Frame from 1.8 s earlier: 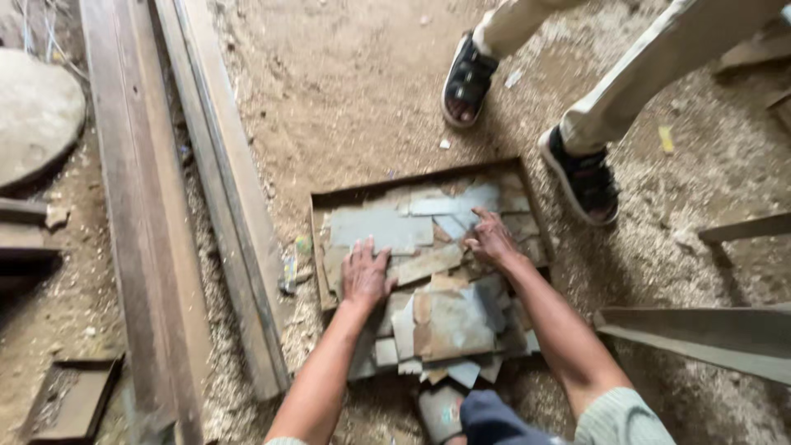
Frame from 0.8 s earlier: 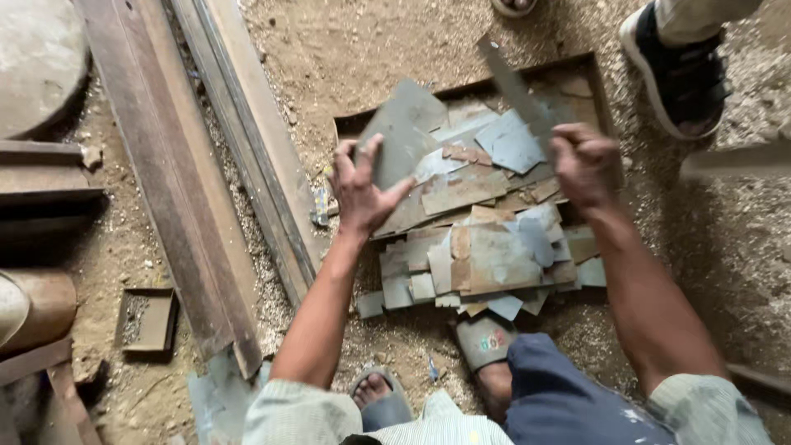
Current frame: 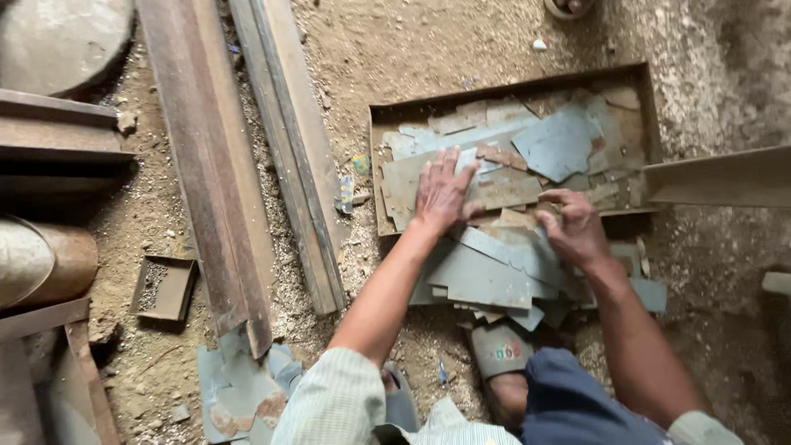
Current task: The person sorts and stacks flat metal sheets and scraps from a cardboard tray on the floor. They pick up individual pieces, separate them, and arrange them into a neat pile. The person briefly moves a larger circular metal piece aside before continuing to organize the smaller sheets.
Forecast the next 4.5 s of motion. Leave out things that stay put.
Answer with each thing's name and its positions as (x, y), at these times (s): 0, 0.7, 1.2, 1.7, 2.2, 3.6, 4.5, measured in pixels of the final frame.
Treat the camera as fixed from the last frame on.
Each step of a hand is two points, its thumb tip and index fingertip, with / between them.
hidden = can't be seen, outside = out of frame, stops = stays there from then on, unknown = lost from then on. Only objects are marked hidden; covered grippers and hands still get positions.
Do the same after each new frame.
long tarnished metal sheet: (494, 188) (524, 141) (531, 203) (538, 270) (543, 249) stops
long blue-grey metal sheet: (457, 148) (457, 148) (457, 148) (457, 148) (504, 166) (534, 186) (615, 316)
hexagonal metal plate: (556, 145) (597, 99) (669, 89) stops
small plate with rusty edge: hidden hidden (581, 144) (581, 144) (581, 144) (566, 177) (518, 205)
left hand: (488, 218)/(486, 166) (465, 139)/(495, 125) (484, 189)/(517, 186) (508, 306)/(539, 279) (503, 283)/(529, 278) (534, 234)/(547, 157) (488, 186)/(488, 187)
right hand: (539, 214)/(542, 199) (640, 220)/(637, 215) (700, 229)/(691, 228) (677, 157)/(665, 144) (559, 151)/(603, 140) (608, 181)/(607, 180) (720, 335)/(731, 379)

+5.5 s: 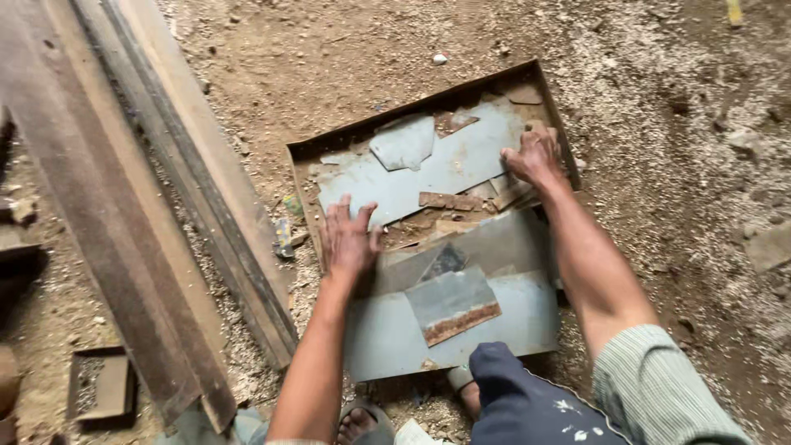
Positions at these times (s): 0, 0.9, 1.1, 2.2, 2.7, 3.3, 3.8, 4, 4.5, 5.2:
long blue-grey sheet with rust spot: (426, 169) (455, 234) (475, 286) (455, 299) stops
hexagonal metal plate: (403, 143) (403, 143) (403, 143) (382, 162) (427, 190) (439, 289) stops
brownish flat metal scrap: hidden hidden hidden hidden hidden hidden (476, 165) (514, 119) (503, 159) (433, 171)
left hand: (383, 233)/(376, 209) (358, 271)/(379, 256) (387, 335)/(412, 311) (267, 243)/(260, 230) (267, 245)/(259, 231) (268, 244)/(261, 231) (266, 247)/(261, 234) (266, 246)/(261, 237) (265, 248)/(263, 239) (264, 248)/(262, 244)
right hand: (499, 147)/(524, 134) (580, 219)/(594, 245) (580, 268)/(611, 290) (387, 203)/(413, 187) (424, 228)/(436, 165) (477, 162)/(481, 163) (485, 176)/(499, 166) (527, 133)/(532, 141) (512, 144)/(516, 160) (505, 176)/(514, 159)

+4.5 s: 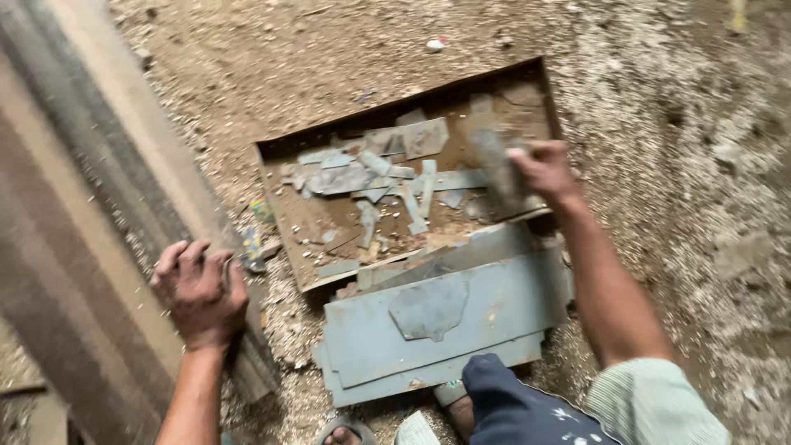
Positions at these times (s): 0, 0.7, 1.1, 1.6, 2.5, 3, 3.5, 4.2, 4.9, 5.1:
dark elongated metal scrap: (344, 179) (344, 179) (344, 179) (344, 179) (344, 179) (344, 179) (359, 228) (388, 152) stops
brownish flat metal scrap: (498, 167) (421, 173) (421, 173) hidden hidden hidden hidden hidden hidden hidden
right hand: (508, 151)/(511, 168) (498, 184)/(508, 166) (511, 154)/(513, 158) (464, 161)/(475, 161) (475, 147)/(479, 146) (375, 190)/(386, 171) (395, 195)/(384, 197) (379, 234)/(382, 217) (458, 237)/(455, 230) (454, 200)/(454, 194)

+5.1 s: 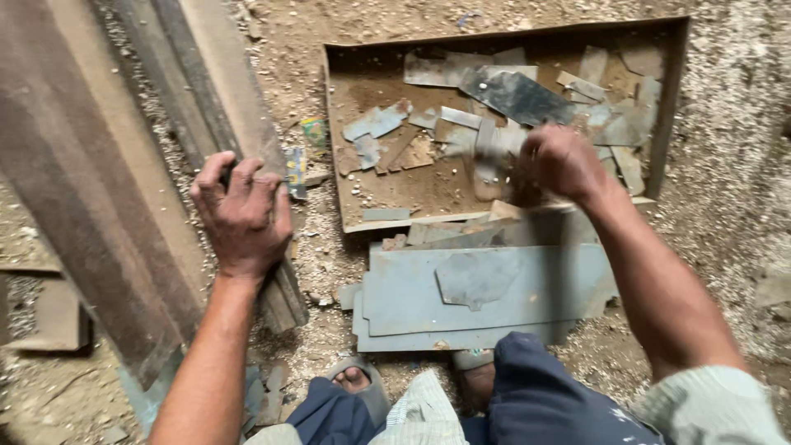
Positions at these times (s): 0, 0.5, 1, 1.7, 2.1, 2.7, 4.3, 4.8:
dark elongated metal scrap: (517, 98) (517, 98) (517, 98) (517, 98) (531, 149) hidden hidden hidden
left hand: (280, 188)/(275, 183) (278, 190)/(275, 184) (279, 188)/(274, 182) (275, 188)/(271, 178) (274, 187)/(271, 179) (274, 186)/(271, 179) (282, 209)/(261, 178) unknown
right hand: (521, 163)/(524, 156) (575, 137)/(577, 126) (522, 159)/(528, 164) (471, 121)/(501, 83) (502, 155)/(513, 148) (543, 116)/(539, 94) unknown

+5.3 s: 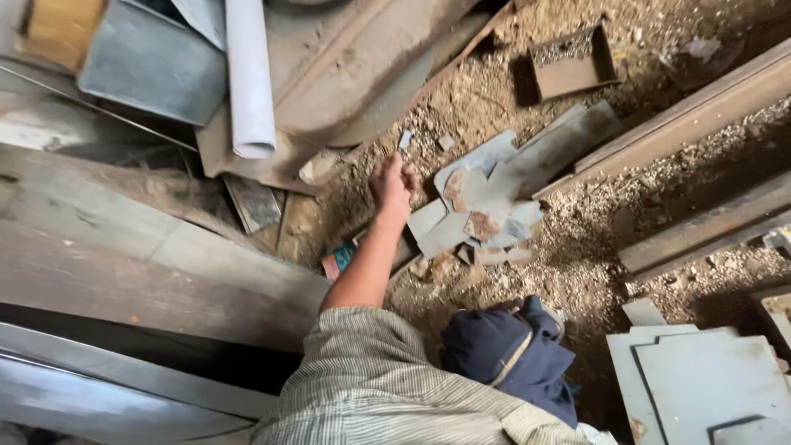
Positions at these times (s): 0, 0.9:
left hand: (398, 144)/(401, 148) (382, 113)/(402, 122)
right hand: (745, 389)/(755, 371) (744, 423)/(756, 408)

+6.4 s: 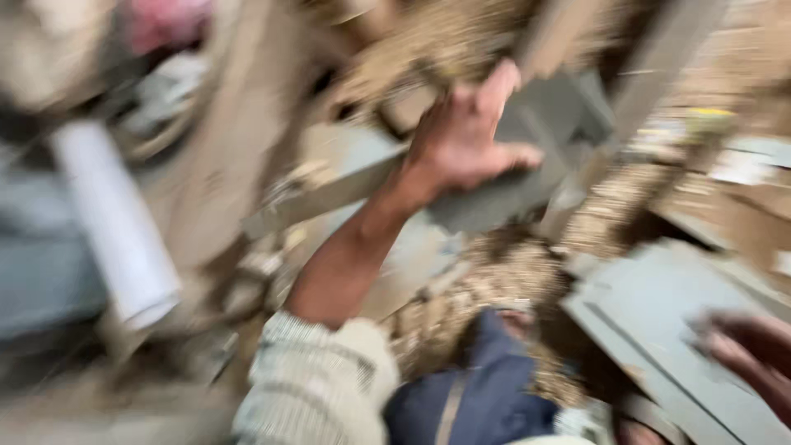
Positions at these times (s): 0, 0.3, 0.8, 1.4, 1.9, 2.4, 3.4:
bunch of small metal sheets: (525, 155) (733, 294) outside outside outside outside outside
long narrow metal strip: (346, 192) (686, 216) outside outside outside outside outside
left hand: (540, 152)/(520, 76) (786, 301)/outside unknown

